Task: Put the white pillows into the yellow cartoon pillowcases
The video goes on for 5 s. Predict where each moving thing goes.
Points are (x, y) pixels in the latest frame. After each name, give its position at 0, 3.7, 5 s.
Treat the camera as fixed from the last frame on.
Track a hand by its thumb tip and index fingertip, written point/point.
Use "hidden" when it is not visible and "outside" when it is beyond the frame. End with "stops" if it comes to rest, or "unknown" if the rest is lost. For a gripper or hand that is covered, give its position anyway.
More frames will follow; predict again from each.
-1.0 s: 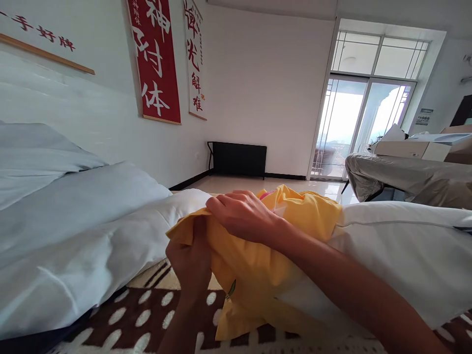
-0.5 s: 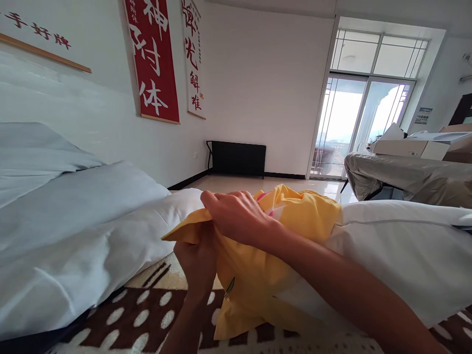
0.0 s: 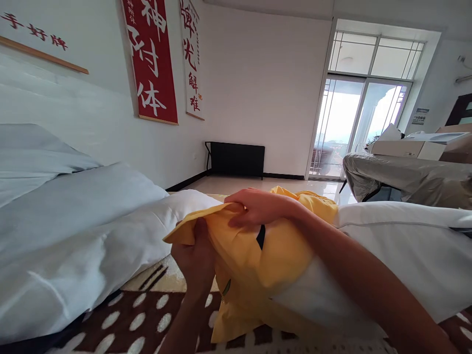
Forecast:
yellow cartoon pillowcase: (254, 258) (227, 239) (255, 252)
white pillow with dark patch: (387, 251) (333, 260) (407, 247)
left hand: (203, 217)/(203, 223) (197, 247)/(164, 236) (247, 212)/(237, 200)
right hand: (230, 225)/(240, 218) (303, 204)/(298, 191) (317, 264)/(323, 256)

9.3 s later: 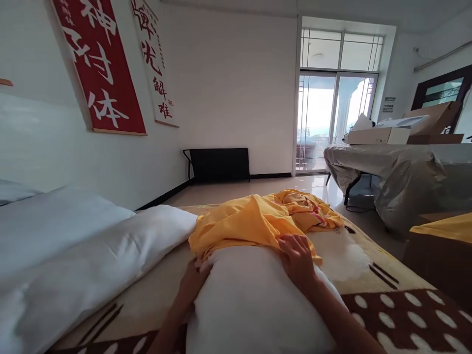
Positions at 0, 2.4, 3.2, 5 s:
yellow cartoon pillowcase: (247, 222) (246, 264) (248, 257) (250, 264)
white pillow with dark patch: (254, 300) (268, 313) stops
right hand: (281, 246)/(275, 245) (304, 245)/(310, 253) (290, 254)/(294, 260) (289, 329)/(282, 321)

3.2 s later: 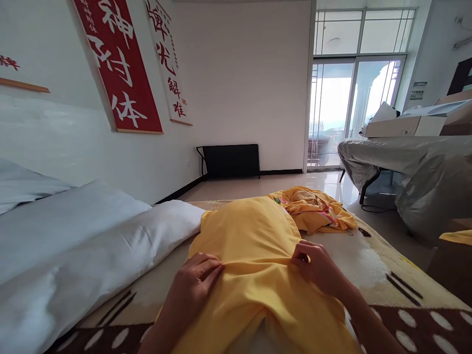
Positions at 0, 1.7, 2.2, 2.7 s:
yellow cartoon pillowcase: (247, 261) (249, 268) (247, 252) (245, 239)
right hand: (293, 259)/(296, 267) (287, 345)/(280, 336) (331, 281)/(316, 286) (327, 231)/(324, 232)

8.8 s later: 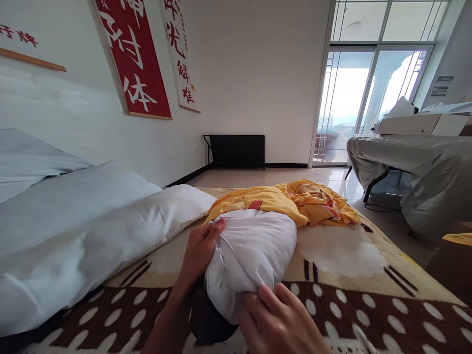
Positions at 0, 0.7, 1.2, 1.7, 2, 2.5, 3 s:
white pillow with dark patch: (251, 256) (257, 263) (253, 265) (264, 271) (268, 271) (270, 273) (260, 253)
left hand: (225, 221)/(215, 240) (245, 227)/(231, 245) (237, 225)/(225, 243) (252, 248)/(233, 265) (257, 266)/(231, 279) (256, 272)/(233, 299) (277, 298)/(257, 325)
right hand: (246, 311)/(244, 326) (232, 332)/outside (246, 329)/(243, 329) outside (314, 242)/(298, 235) (279, 262)/(263, 255) (252, 312)/(234, 301)

